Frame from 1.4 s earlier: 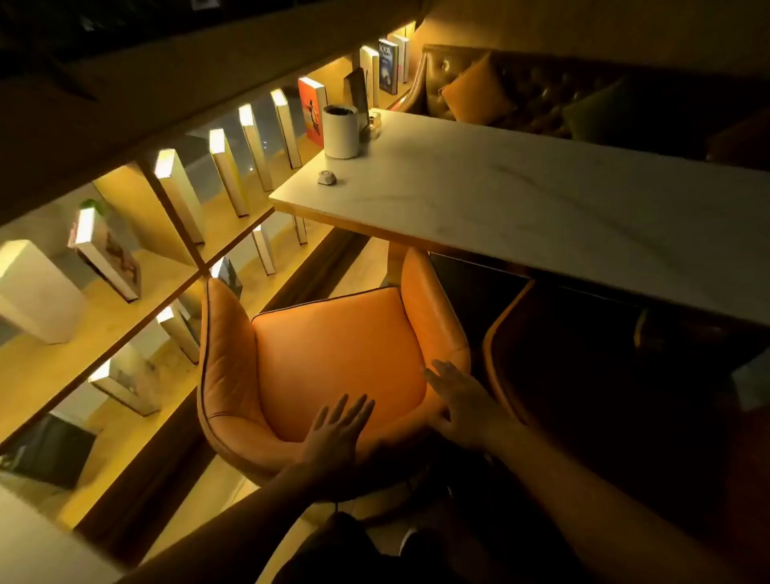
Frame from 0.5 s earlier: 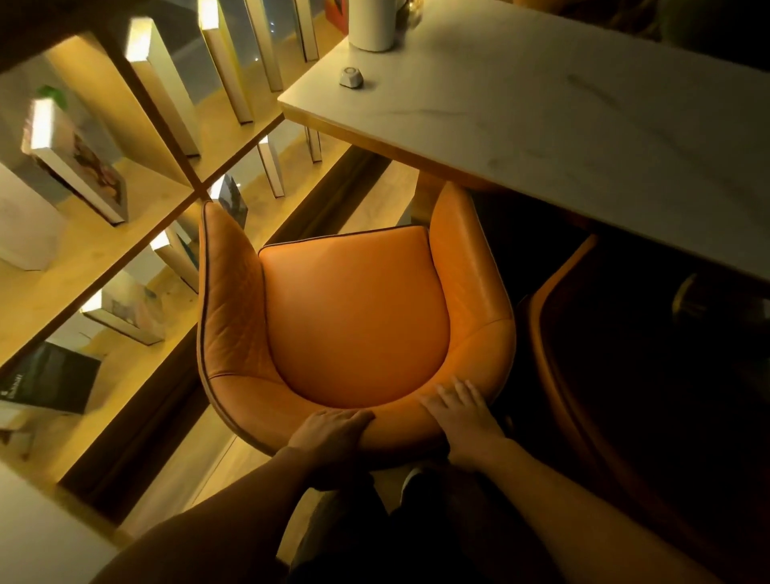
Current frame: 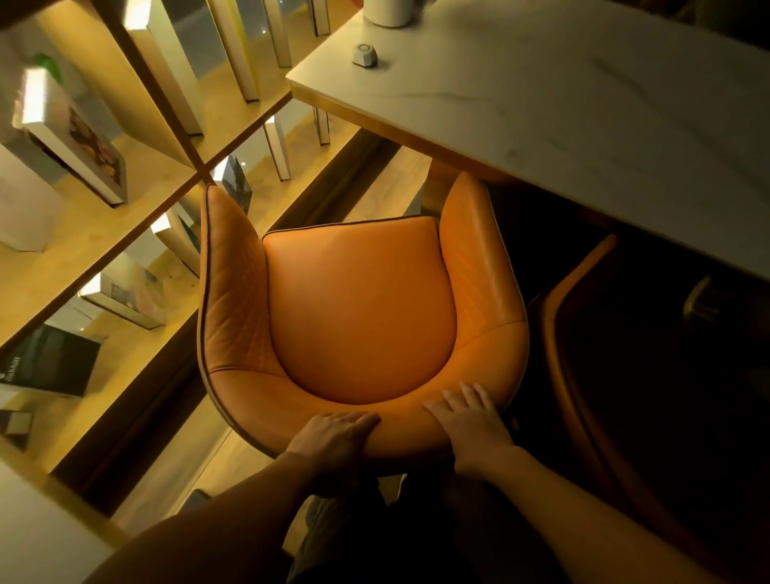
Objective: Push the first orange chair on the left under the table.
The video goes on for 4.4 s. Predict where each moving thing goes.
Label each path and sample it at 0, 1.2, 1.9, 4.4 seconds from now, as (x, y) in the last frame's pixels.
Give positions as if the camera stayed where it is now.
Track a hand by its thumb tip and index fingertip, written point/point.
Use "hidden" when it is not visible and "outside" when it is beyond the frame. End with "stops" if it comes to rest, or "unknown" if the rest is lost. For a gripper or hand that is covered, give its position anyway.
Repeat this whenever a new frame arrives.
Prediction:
orange leather chair: (362, 325) (360, 326) (360, 325) (323, 308)
left hand: (373, 458)/(384, 405) (389, 474)/(384, 409) (384, 473)/(381, 412) (285, 459)/(282, 410)
right hand: (450, 450)/(424, 393) (448, 450)/(423, 397) (440, 448)/(422, 397) (408, 435)/(381, 389)

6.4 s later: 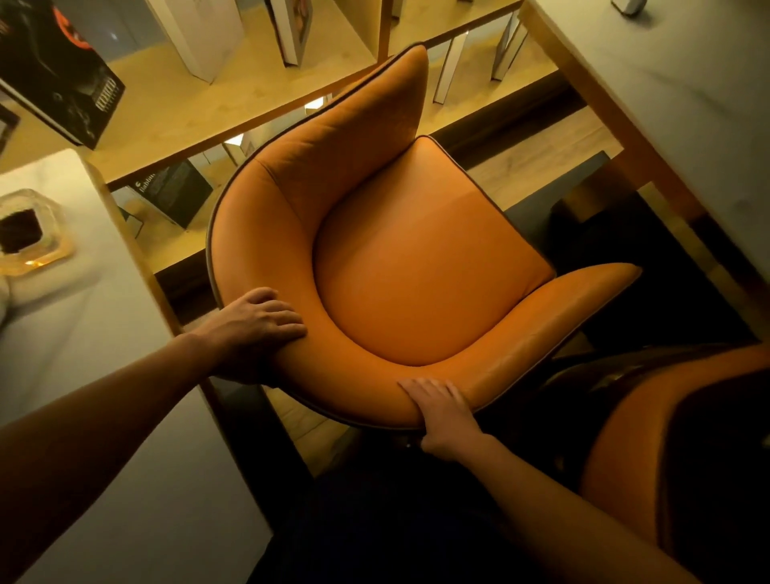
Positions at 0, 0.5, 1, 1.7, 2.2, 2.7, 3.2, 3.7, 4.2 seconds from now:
orange leather chair: (397, 259) (406, 263) (405, 261) (368, 267) (365, 263) (367, 255) stops
left hand: (277, 372)/(309, 330) (379, 444)/(381, 384) (386, 414)/(385, 395) (302, 413)/(320, 381) (309, 409)/(320, 382) (326, 397)/(329, 380) (318, 409)/(328, 378) (322, 409)/(332, 374) (317, 408)/(333, 372)
right hand: (417, 436)/(399, 376) (486, 414)/(451, 365) (490, 404)/(461, 362) (429, 414)/(399, 366) (463, 390)/(423, 354) (468, 390)/(428, 349) (467, 391)/(429, 348) (466, 395)/(430, 349) (474, 385)/(444, 342)

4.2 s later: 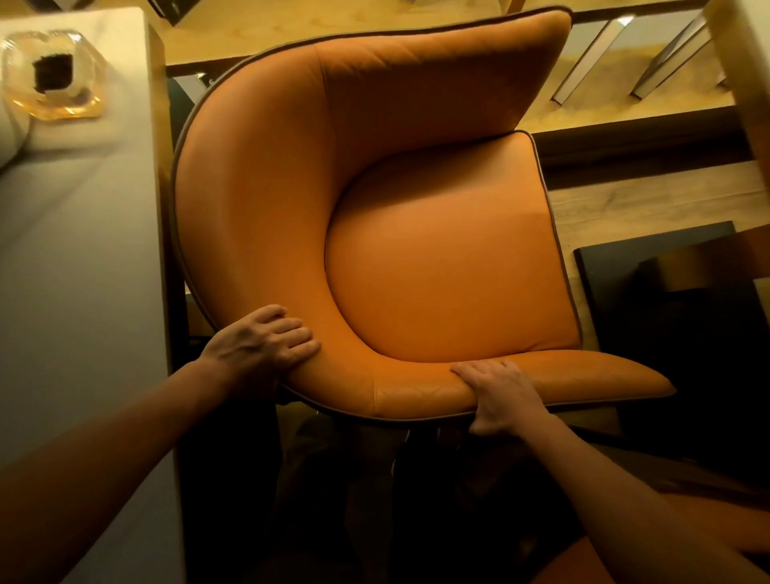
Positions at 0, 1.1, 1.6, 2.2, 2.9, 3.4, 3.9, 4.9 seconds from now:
orange leather chair: (403, 236) (501, 240) (497, 240) (501, 231) (528, 216) (562, 193) (589, 185) (607, 187)
left hand: (279, 374)/(311, 343) (405, 384)/(401, 359) (391, 393)/(405, 359) (329, 299)/(383, 255) (363, 278)/(408, 240) (410, 249)/(456, 209) (459, 251)/(500, 212) (470, 253)/(513, 219)
right hand: (462, 421)/(449, 360) (559, 428)/(540, 368) (551, 431)/(542, 371) (506, 431)/(511, 370) (539, 417)/(538, 364) (574, 387)/(572, 336) (628, 382)/(612, 329) (639, 382)/(625, 328)

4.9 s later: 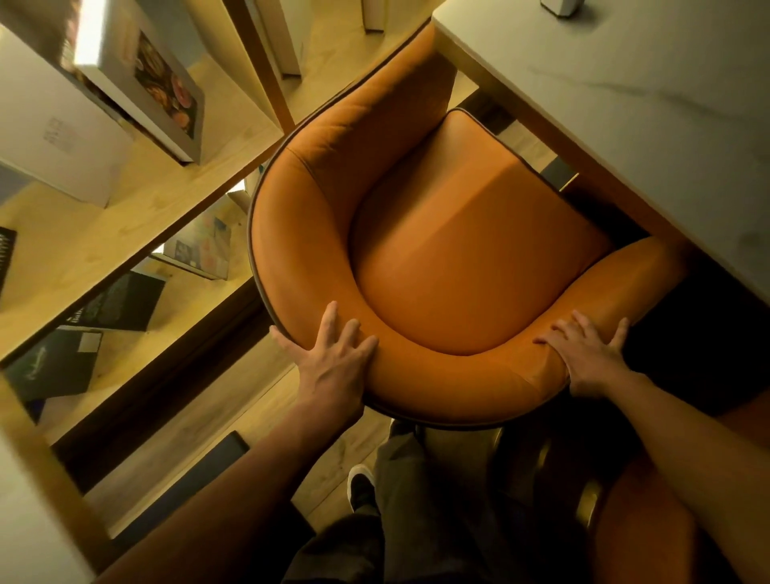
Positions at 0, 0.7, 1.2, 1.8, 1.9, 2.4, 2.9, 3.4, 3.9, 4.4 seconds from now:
orange leather chair: (443, 243) (458, 240) (438, 249) (440, 239) stops
left hand: (362, 381)/(379, 329) (311, 362)/(355, 315) (291, 350)/(346, 303) (310, 326)/(351, 301) (308, 327)/(351, 302) (306, 326)/(351, 303) (303, 317)/(328, 308) (308, 318)/(349, 298) (304, 325)/(348, 300) (305, 325)/(352, 301)
right hand: (570, 378)/(535, 334) (420, 439)/(449, 368) (306, 363)/(359, 320) (328, 351)/(365, 312) (318, 349)/(363, 316) (318, 348)/(361, 316) (314, 346)/(359, 314) (315, 346)/(357, 317) (314, 343)/(363, 305) (317, 347)/(361, 306)

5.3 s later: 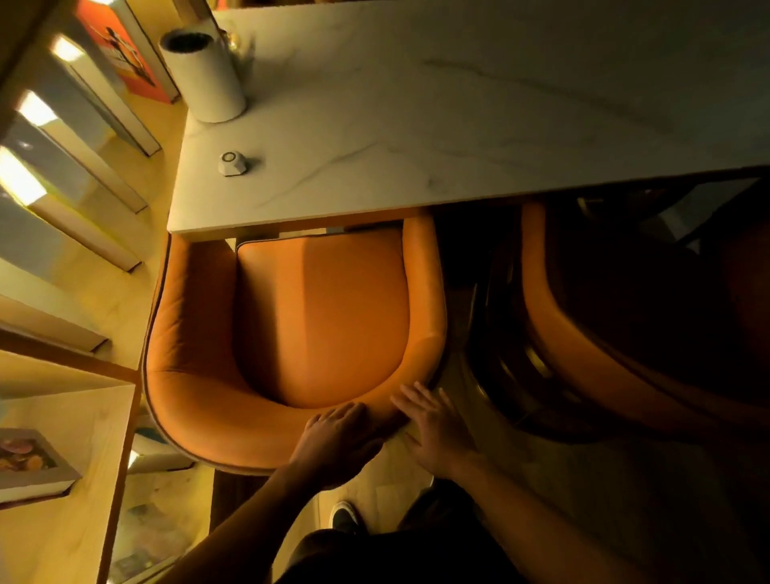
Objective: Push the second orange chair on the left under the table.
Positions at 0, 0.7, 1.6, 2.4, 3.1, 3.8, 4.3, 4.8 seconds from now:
orange leather chair: (650, 319) (650, 319) (613, 314) (607, 323) (610, 322) (611, 321) stops
left hand: (383, 440)/(369, 404) (567, 412)/(542, 406) (666, 402)/(665, 369) (686, 426)/(668, 374) (684, 424)/(684, 378) (674, 421)/(680, 380) (673, 427)/(679, 381) (677, 413)/(686, 389)
right hand: (400, 425)/(391, 389) (594, 414)/(588, 398) (717, 432)/(739, 392) (747, 443)/(723, 389) (745, 446)/(722, 387) (752, 448)/(721, 391) (758, 449)/(721, 390) (755, 442)/(720, 394)

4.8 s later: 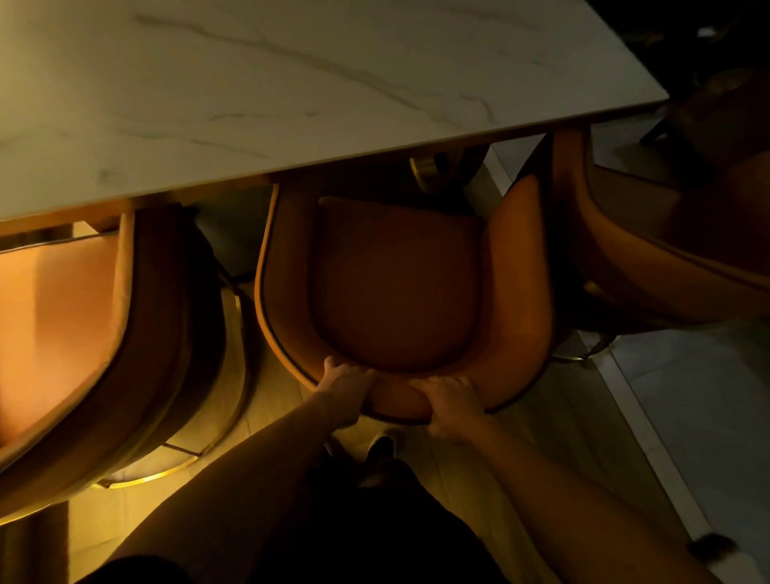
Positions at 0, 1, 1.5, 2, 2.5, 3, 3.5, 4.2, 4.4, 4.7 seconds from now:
orange leather chair: (403, 293) (402, 318) (395, 311) (399, 314) (401, 318) (399, 338) (399, 346) (398, 336) (397, 334) (393, 331)
left hand: (356, 406)/(374, 377) (352, 429)/(368, 401) (352, 447)/(371, 391) (352, 429)/(368, 389) (347, 428)/(367, 398) (354, 447)/(362, 431) (360, 464)/(362, 443) (338, 478)/(353, 422) (298, 457)/(328, 404) (274, 443)/(313, 394)
right hand: (426, 421)/(409, 375) (429, 444)/(409, 397) (422, 451)/(411, 394) (431, 457)/(421, 395) (438, 454)/(420, 401) (434, 483)/(423, 426) (431, 493)/(424, 436) (439, 500)/(425, 430) stops

